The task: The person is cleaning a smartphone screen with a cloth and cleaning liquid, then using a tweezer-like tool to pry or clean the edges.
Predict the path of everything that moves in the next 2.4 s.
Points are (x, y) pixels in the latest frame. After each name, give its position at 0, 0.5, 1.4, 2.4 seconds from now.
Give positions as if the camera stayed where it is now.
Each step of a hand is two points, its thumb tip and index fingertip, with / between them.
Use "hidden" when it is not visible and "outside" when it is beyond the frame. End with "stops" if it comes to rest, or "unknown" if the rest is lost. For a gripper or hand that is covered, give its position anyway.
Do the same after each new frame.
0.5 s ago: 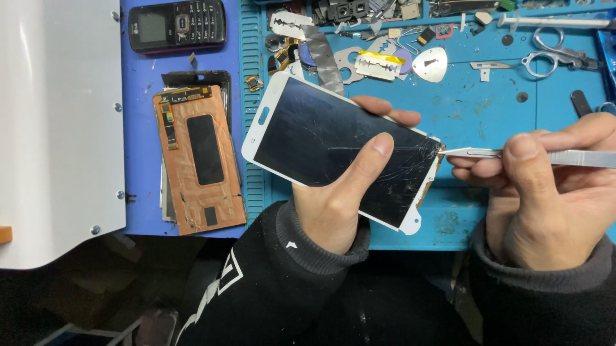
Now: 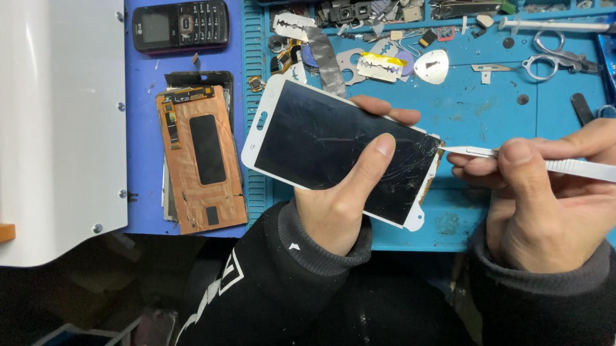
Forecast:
metal scalpel: (547, 163) (547, 176) (542, 185) (546, 182)
right hand: (522, 140)/(550, 141) (522, 150)/(554, 148) (514, 157)/(533, 156) (519, 156)/(516, 166)

